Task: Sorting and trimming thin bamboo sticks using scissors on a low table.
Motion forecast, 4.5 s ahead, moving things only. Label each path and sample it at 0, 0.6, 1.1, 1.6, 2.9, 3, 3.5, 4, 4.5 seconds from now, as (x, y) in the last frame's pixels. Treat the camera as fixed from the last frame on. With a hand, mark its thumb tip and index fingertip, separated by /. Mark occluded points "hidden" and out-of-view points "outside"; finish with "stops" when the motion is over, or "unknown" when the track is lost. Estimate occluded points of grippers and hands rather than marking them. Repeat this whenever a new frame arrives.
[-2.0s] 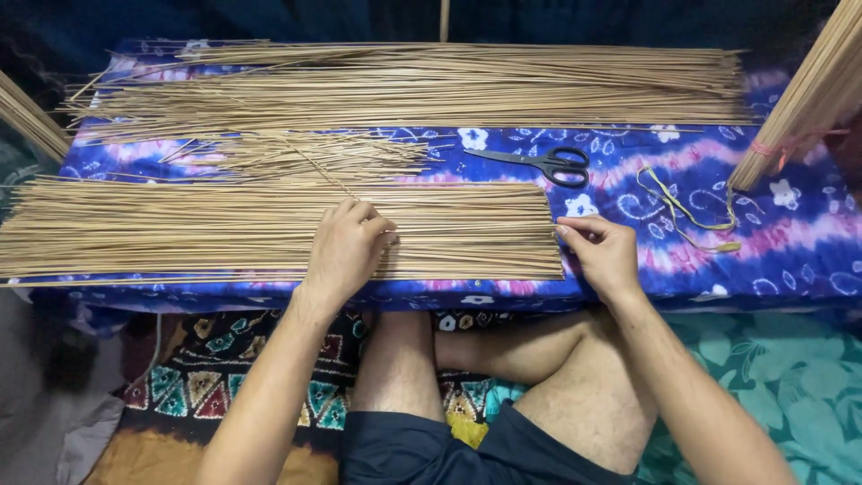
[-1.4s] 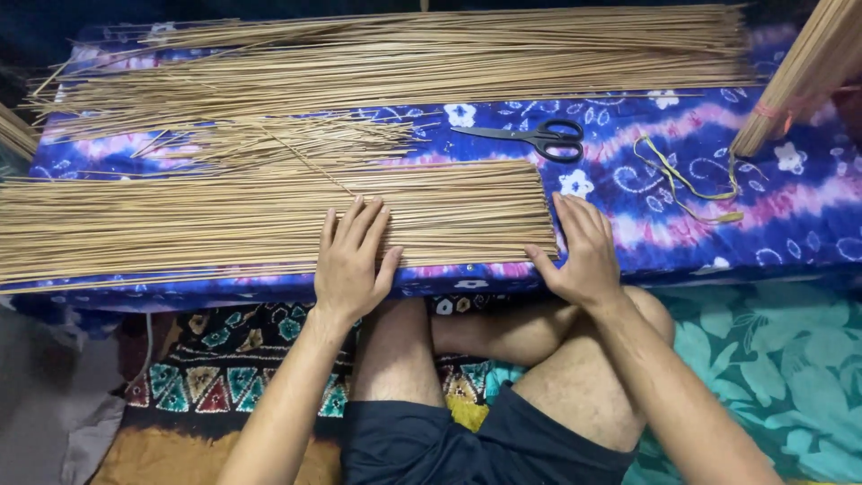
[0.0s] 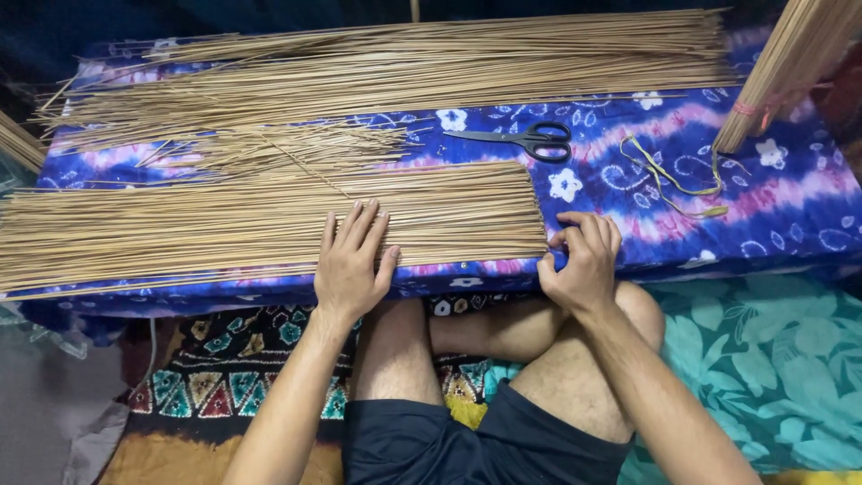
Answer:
left hand: (397, 246)/(387, 213) (397, 248)/(386, 214) (398, 248)/(387, 214) (398, 248)/(388, 214) (397, 247)/(385, 212) (396, 247)/(384, 213) (295, 210)/(281, 190) (315, 219)/(291, 192) (321, 222)/(297, 196)
right hand: (548, 255)/(555, 247) (545, 256)/(550, 236) (543, 254)/(546, 230) (542, 251)/(546, 226) (534, 245)/(545, 212) (537, 241)/(550, 207) (412, 218)/(417, 209) (334, 184)/(345, 183) (326, 182)/(336, 180)

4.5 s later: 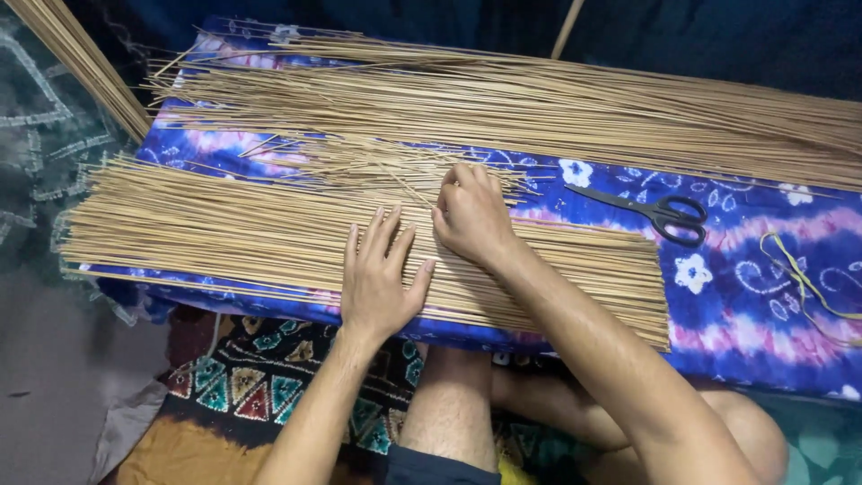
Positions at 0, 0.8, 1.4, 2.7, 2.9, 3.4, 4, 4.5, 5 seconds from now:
long thin bamboo stick: hidden hidden hidden (428, 288) (431, 279) (415, 291) (372, 281) (369, 266) (372, 265)
left hand: (433, 262)/(412, 229) (438, 261)/(419, 229) (432, 259)/(414, 229) (444, 282)/(461, 285) (433, 279)/(442, 280) (502, 301)/(508, 303) (521, 300)/(525, 300) (506, 281)/(511, 281) (504, 279)/(506, 277)
right hand: (436, 213)/(447, 212) (566, 147)/(568, 139) (576, 152)/(576, 149) (598, 283)/(591, 279) (637, 285)/(634, 282) (634, 316)/(627, 310) (625, 311)/(621, 307) (661, 304)/(658, 295) (670, 301)/(667, 295)

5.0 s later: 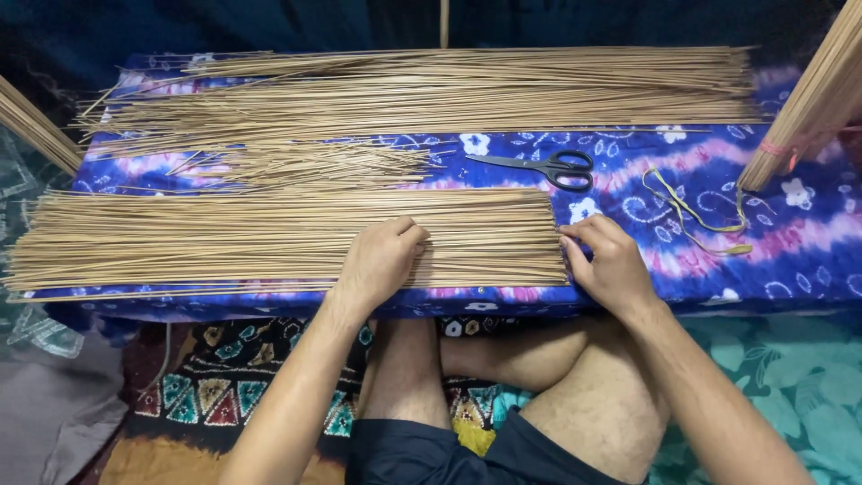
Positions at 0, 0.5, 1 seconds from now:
long thin bamboo stick: (294, 249) (287, 253) (294, 272)
left hand: (420, 246)/(419, 243) (423, 249)/(421, 245) (438, 255)/(450, 247)
right hand: (563, 239)/(560, 234) (559, 250)/(557, 244) (593, 235)/(602, 217)

